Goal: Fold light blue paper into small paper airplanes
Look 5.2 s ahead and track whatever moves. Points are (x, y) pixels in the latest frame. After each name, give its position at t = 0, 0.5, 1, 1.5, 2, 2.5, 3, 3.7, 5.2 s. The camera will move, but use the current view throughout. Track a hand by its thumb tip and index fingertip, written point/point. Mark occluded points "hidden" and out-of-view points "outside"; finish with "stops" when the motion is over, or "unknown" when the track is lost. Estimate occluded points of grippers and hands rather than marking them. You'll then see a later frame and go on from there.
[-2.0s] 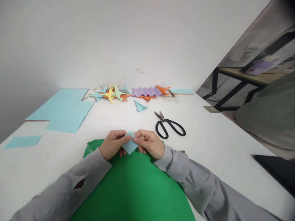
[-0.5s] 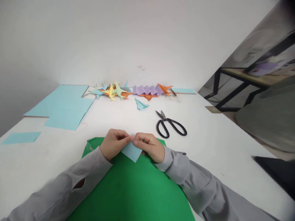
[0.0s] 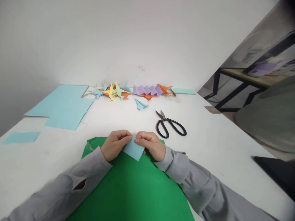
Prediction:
small light blue folded paper: (134, 149) (136, 152) (136, 151) (137, 151) (137, 156) (134, 153) (137, 149) (137, 148) (133, 148)
left hand: (133, 136)/(133, 142) (131, 138)/(133, 143) (134, 138)/(132, 145) (134, 138)/(133, 144) (135, 142)/(130, 147) (132, 141)/(129, 146) (131, 140)/(128, 144) (134, 140)/(131, 144) (136, 142)/(132, 146)
right hand: (134, 139)/(138, 146) (133, 139)/(138, 145) (134, 137)/(138, 144) (135, 135)/(138, 142) (133, 139)/(138, 145) (133, 138)/(135, 142) (136, 134)/(139, 139) (136, 136)/(138, 141) (133, 137)/(136, 142)

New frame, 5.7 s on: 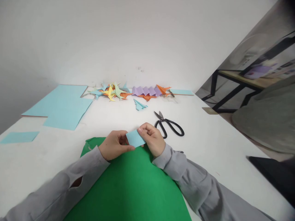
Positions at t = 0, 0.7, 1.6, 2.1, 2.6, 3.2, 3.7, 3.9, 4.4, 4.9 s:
small light blue folded paper: (135, 138) (132, 133) (133, 134) (134, 146) (139, 138) (135, 137) (133, 133) (133, 132) (124, 130) (130, 134)
left hand: (136, 149)/(132, 145) (131, 135)/(129, 132) (132, 136)/(132, 132) (133, 136)/(127, 142) (130, 132)/(122, 138) (137, 147)/(132, 140) (135, 143)/(129, 136) (133, 139)/(129, 134) (129, 133)/(128, 132) (134, 139)/(133, 135)
right hand: (138, 128)/(139, 133) (139, 127)/(137, 130) (138, 129)/(136, 126) (133, 135)/(137, 141) (138, 128)/(142, 135) (141, 126)/(138, 137) (139, 129)/(136, 139) (139, 129)/(136, 136) (132, 139)/(132, 129) (138, 127)/(138, 130)

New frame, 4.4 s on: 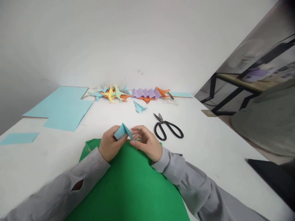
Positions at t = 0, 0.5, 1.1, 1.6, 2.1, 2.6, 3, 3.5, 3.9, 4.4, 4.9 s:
small light blue folded paper: (124, 131) (130, 136) (128, 131) (131, 135) (130, 129) (130, 132) (130, 132) (131, 131) (131, 132) stops
left hand: (129, 134)/(128, 133) (134, 141)/(133, 137) (127, 131)/(125, 133) (130, 134)/(126, 134) (130, 134)/(126, 136) (133, 138)/(132, 134) (135, 139)/(132, 136) (136, 139)/(132, 144) (136, 139)/(131, 144) (134, 136)/(130, 141) (133, 136)/(128, 142)
right hand: (131, 141)/(132, 131) (138, 129)/(137, 132) (139, 137)/(138, 123) (130, 147)/(129, 140) (135, 133)/(136, 137) (133, 136)/(136, 131) (133, 136)/(135, 137) stops

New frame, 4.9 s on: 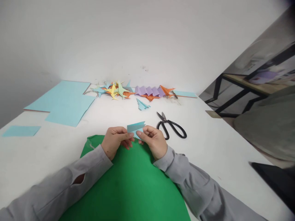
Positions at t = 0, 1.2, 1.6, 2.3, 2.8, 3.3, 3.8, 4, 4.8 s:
small light blue folded paper: (136, 130) (133, 127) (131, 130) (131, 129) (128, 127) (129, 127) (129, 132) (129, 131) (129, 125)
left hand: (136, 134)/(130, 139) (137, 133)/(133, 142) (138, 137)/(134, 148) (137, 134)/(132, 144) (134, 131)/(130, 142) (136, 135)/(132, 143) (136, 139)/(130, 145) (136, 138)/(129, 143) (135, 134)/(131, 142)
right hand: (136, 133)/(138, 135) (138, 130)/(140, 136) (136, 132)/(139, 137) (135, 133)/(135, 131) (139, 131)/(138, 126) (136, 132)/(139, 140) (133, 136)/(136, 143) (133, 135)/(139, 141) (141, 128)/(148, 136)

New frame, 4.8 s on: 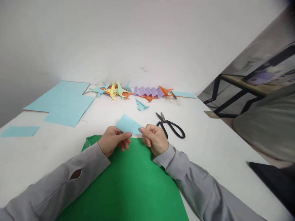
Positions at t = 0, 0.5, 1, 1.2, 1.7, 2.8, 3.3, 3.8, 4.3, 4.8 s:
small light blue folded paper: (128, 125) (132, 130) (131, 131) (126, 127) (124, 127) (123, 130) (122, 130) (126, 134) (128, 131) (132, 126)
left hand: (134, 134)/(130, 142) (136, 138)/(132, 145) (135, 140)/(128, 146) (129, 136)/(122, 140) (127, 137)/(121, 140) (127, 141)/(123, 144) (126, 139)/(121, 144) (131, 144)/(126, 148) (130, 142)/(127, 145) (129, 139)/(128, 142)
right hand: (140, 128)/(147, 136) (132, 141)/(135, 141) (133, 142)/(137, 144) (137, 138)/(140, 140) (135, 135)/(140, 135) (133, 144)/(139, 145) (136, 136)/(145, 145) (129, 144)/(133, 146) (134, 139)/(138, 144) (135, 134)/(138, 140)

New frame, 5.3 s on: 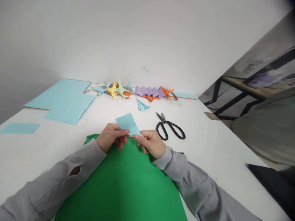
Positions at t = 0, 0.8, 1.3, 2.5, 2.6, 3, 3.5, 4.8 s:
small light blue folded paper: (128, 125) (135, 130) (132, 131) (135, 130) (135, 130) stops
left hand: (132, 130)/(127, 138) (131, 129)/(131, 133) (129, 128)/(127, 118) (139, 140)/(134, 142) (139, 141)/(134, 143) (139, 139)/(132, 144) (139, 142)/(134, 144) (139, 141)/(132, 142)
right hand: (134, 135)/(141, 146) (135, 134)/(133, 136) (134, 141)/(130, 128) (134, 135)/(137, 131) (134, 135)/(137, 133) (134, 135)/(138, 134) (136, 133)/(140, 133) (137, 133)/(140, 132)

